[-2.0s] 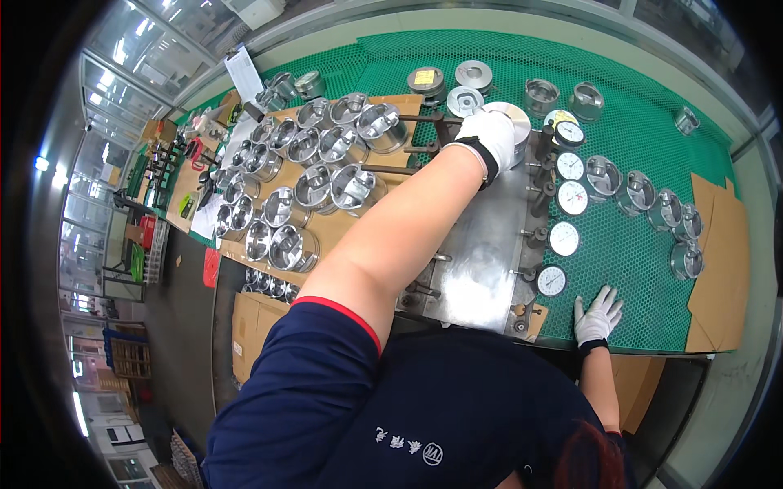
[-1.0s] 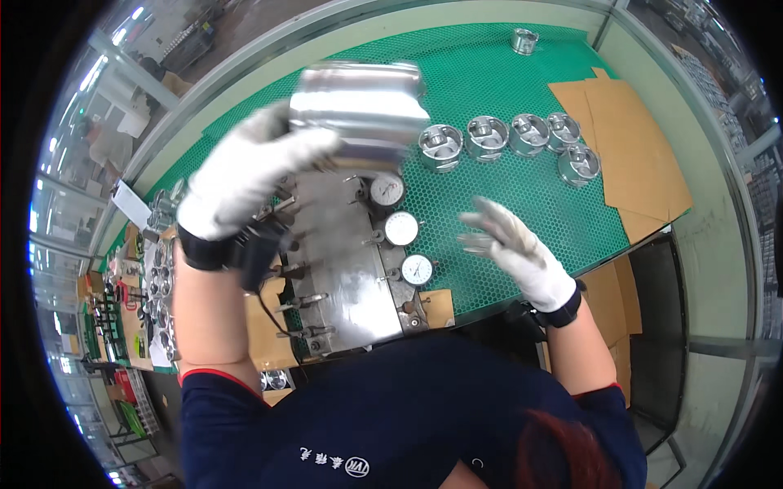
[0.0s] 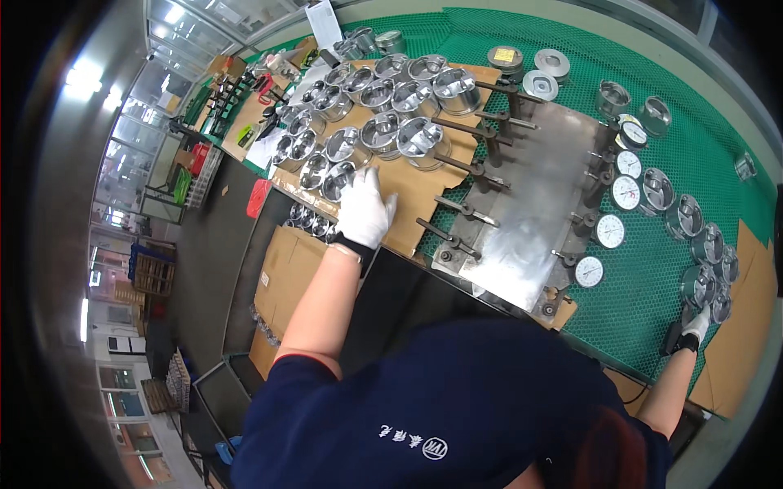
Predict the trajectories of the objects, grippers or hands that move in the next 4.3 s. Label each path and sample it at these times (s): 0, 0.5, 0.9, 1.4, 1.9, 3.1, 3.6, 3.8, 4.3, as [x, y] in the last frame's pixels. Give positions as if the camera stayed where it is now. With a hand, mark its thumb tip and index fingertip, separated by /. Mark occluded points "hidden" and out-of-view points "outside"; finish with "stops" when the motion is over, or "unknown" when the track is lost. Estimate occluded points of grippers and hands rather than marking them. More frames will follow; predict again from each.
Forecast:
silver metal piston: [340, 182] [349, 185] [414, 220] [496, 247] [519, 245] [531, 227] [588, 280] [677, 300] [678, 268]
left hand: [392, 195]/[372, 168] [371, 172]/[363, 178] [399, 200]/[421, 207] [471, 270]/[492, 221] [501, 270]/[511, 247] [513, 254]/[524, 233] [542, 289]/[565, 241] [435, 148]/[431, 127] [342, 160]/[330, 160]
right hand: [707, 299]/[702, 299] [685, 298]/[689, 281] [474, 307]/[504, 217] [501, 282]/[536, 217] [514, 301]/[548, 268] [519, 291]/[559, 262] [627, 321]/[627, 282] [688, 326]/[688, 312] [689, 271]/[680, 268]

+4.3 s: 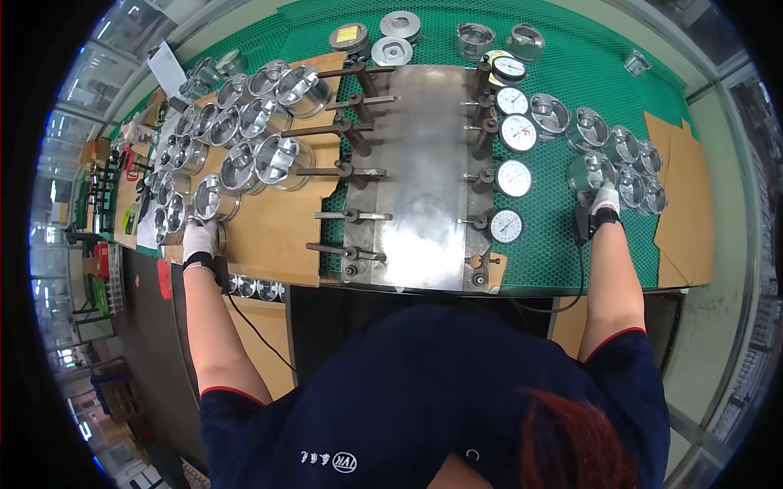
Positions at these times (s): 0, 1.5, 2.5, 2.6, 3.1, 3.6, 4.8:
silver metal piston: [206, 236] [431, 224] [436, 209] [436, 210] [438, 207] [545, 242] [557, 158]
silver metal piston: [283, 161] [283, 161] [283, 161] [283, 161] [283, 161] [283, 161] [283, 266]
left hand: [214, 219]/[203, 223] [416, 259]/[421, 226] [422, 246]/[421, 215] [422, 246]/[421, 215] [421, 242]/[421, 212] [448, 276]/[458, 211] [257, 249]/[283, 236]
right hand: [603, 174]/[593, 175] [441, 281]/[459, 235] [444, 273]/[467, 227] [445, 273]/[467, 227] [443, 273]/[466, 226] [566, 247]/[536, 216] [519, 224]/[508, 191]

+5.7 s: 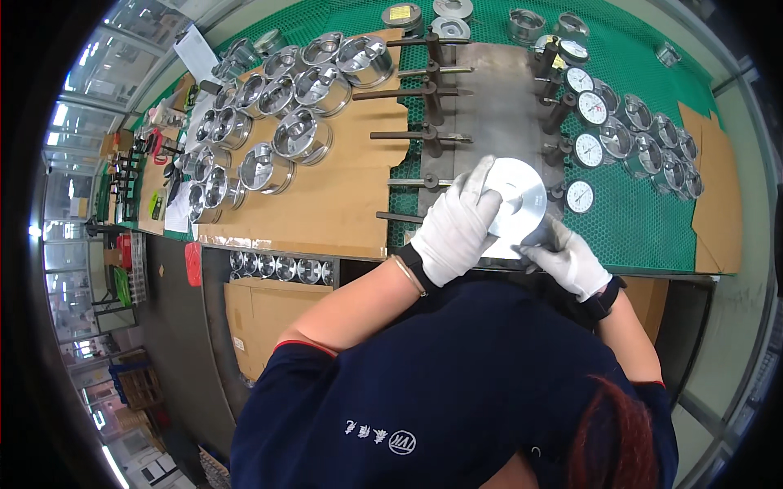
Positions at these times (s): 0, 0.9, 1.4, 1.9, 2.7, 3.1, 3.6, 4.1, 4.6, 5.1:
silver metal piston: [511, 198] [514, 178] [597, 222] [681, 225] [691, 220] stops
silver metal piston: [302, 137] [302, 137] [302, 137] [298, 137] [416, 197] [498, 209] [513, 188] [515, 177] [518, 180] [671, 217]
left hand: [488, 233]/[493, 204] [495, 211]/[499, 185] [560, 234]/[570, 177] [308, 151]/[296, 134] [371, 193]/[380, 182] [469, 236]/[464, 180] [499, 224]/[501, 188] [499, 207]/[501, 178] [505, 208]/[501, 179] [295, 137]/[259, 119]
right hand: [525, 254]/[532, 211] [518, 245]/[538, 203] [609, 231]/[592, 179] [687, 226]/[677, 225] [539, 254]/[539, 189] [499, 242]/[519, 161] [519, 249]/[530, 207] [519, 244]/[536, 203] [519, 250]/[529, 199] [681, 222]/[673, 214]

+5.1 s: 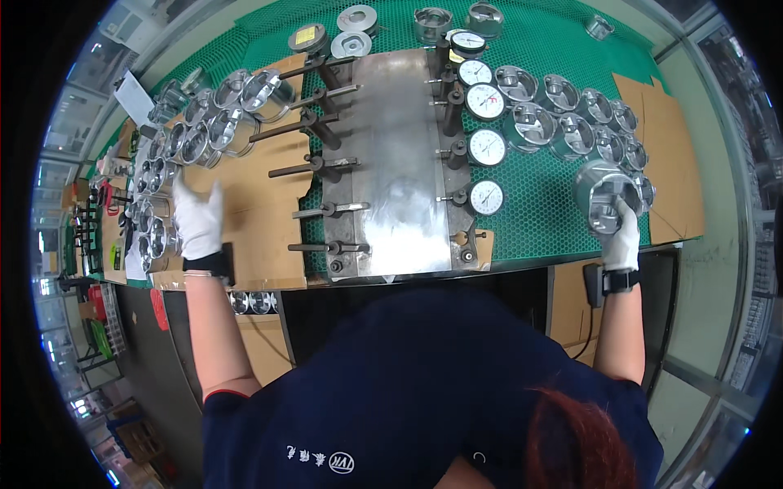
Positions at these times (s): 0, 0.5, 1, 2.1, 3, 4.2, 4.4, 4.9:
silver metal piston: [198, 216] [201, 215] [337, 249] [408, 193] [447, 215] [578, 179] stops
silver metal piston: [163, 237] [163, 237] [163, 237] [163, 237] [163, 237] [200, 256] [238, 245] [377, 235]
left hand: [213, 183]/[180, 171] [214, 206]/[201, 204] [284, 240]/[306, 227] [404, 228]/[399, 182] [426, 239]/[420, 201] [188, 240]/[190, 246] [204, 224]/[228, 222] [371, 257]/[362, 197]
right hand: [621, 200]/[611, 192] [620, 195]/[621, 195] [392, 297]/[396, 186] [430, 258]/[446, 208] [463, 261]/[457, 220] [581, 179]/[589, 175] [498, 198]/[498, 163] [404, 259]/[400, 181]

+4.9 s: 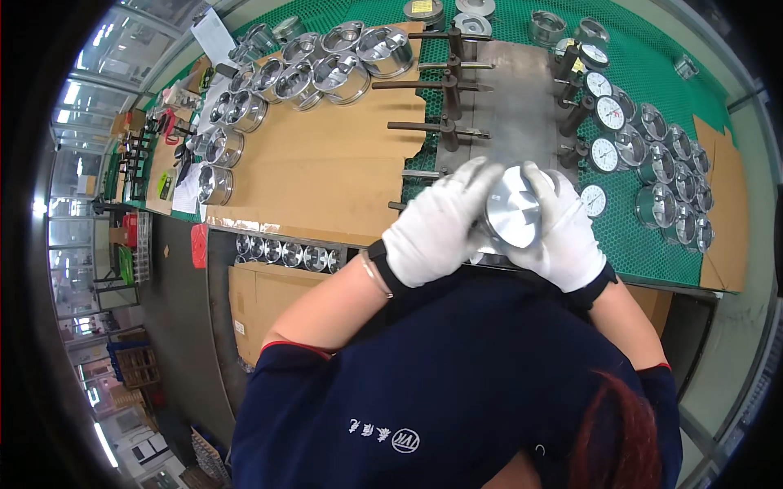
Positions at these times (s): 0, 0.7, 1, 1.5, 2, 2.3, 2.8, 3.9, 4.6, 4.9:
silver metal piston: [657, 164] [657, 164] [657, 164] [657, 164] [657, 164] [657, 164] [657, 164] [657, 164] [648, 166] [705, 289]
silver metal piston: [629, 147] [629, 147] [629, 147] [629, 147] [629, 147] [629, 147] [629, 147] [615, 196] [617, 187] [664, 303]
silver metal piston: [681, 225] [681, 225] [681, 225] [681, 225] [681, 225] [683, 220] [681, 237] [692, 286] hidden hidden
silver metal piston: [656, 207] [656, 207] [656, 207] [656, 207] [656, 207] [656, 207] [658, 205] [687, 247] [608, 440] [604, 430]
silver metal piston: [514, 208] [531, 177] [531, 175] [568, 232] [640, 250] [641, 249] [641, 249] [667, 286] [581, 443] [582, 428]
silver metal piston: [623, 106] [623, 106] [623, 106] [623, 106] [623, 106] [623, 106] [623, 106] [625, 159] hidden hidden
left hand: [485, 231]/[495, 169] [520, 209]/[513, 179] [518, 207]/[515, 178] [551, 238]/[545, 198] [551, 269]/[565, 236] [573, 291]/[577, 260] [674, 187]/[667, 167] [630, 188]/[626, 155] [637, 193]/[632, 169] [690, 314]/[705, 281]
right hand: [511, 241]/[532, 164] [535, 245]/[542, 205] [535, 245]/[544, 201] [557, 264]/[602, 200] [641, 251]/[640, 246] [673, 237]/[679, 218] [653, 236]/[665, 202] [669, 276]/[682, 260] [589, 445]/[603, 443] [586, 432]/[596, 432]

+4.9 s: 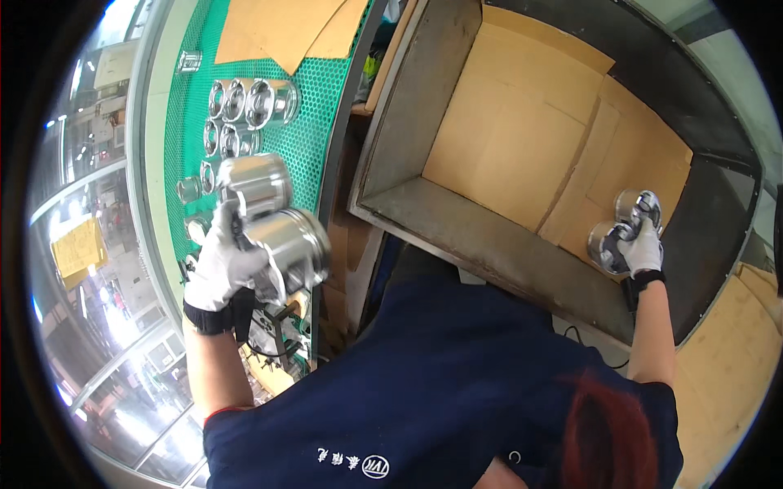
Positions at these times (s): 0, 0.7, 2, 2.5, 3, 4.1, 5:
silver metal piston: [239, 141] hidden [265, 140] [272, 134] [270, 178] [262, 194] [521, 99]
silver metal piston: [253, 186] [499, 132] [493, 129] stops
silver metal piston: [288, 251] [490, 166] [486, 156] stops
silver metal piston: [272, 103] [272, 103] [272, 103] [298, 104] [280, 109] [491, 215] [585, 146]
silver metal piston: hidden [570, 193] [553, 182] stops
silver metal piston: [639, 210] [555, 161] [543, 155] stops
silver metal piston: [611, 247] [535, 188] [526, 178] stops
silver metal piston: hidden [461, 142] [411, 127] [411, 127] [411, 127] [411, 127] hidden
silver metal piston: [210, 177] [210, 177] [210, 177] [216, 177] [217, 177] hidden [504, 59]
silver metal piston: [213, 137] hidden [222, 136] [221, 136] [227, 150] [237, 154] [542, 64]
silver metal piston: [219, 99] [219, 99] [219, 99] [219, 99] [219, 99] [465, 118] [607, 112]
silver metal piston: [239, 100] [239, 100] [239, 100] [250, 100] [254, 69] [521, 144] [622, 145]
left hand: [262, 249]/[241, 200] [490, 152]/[492, 138] [256, 137]/[234, 129] [247, 136]/[237, 134] [248, 167]/[240, 154] [243, 183]/[236, 164] [523, 83]/[528, 68]
right hand: [625, 239]/[641, 216] [544, 185]/[557, 171] [408, 77]/[386, 46] [271, 101]/[259, 107] [267, 85]/[258, 76] [511, 190]/[508, 141] [597, 140]/[610, 123]

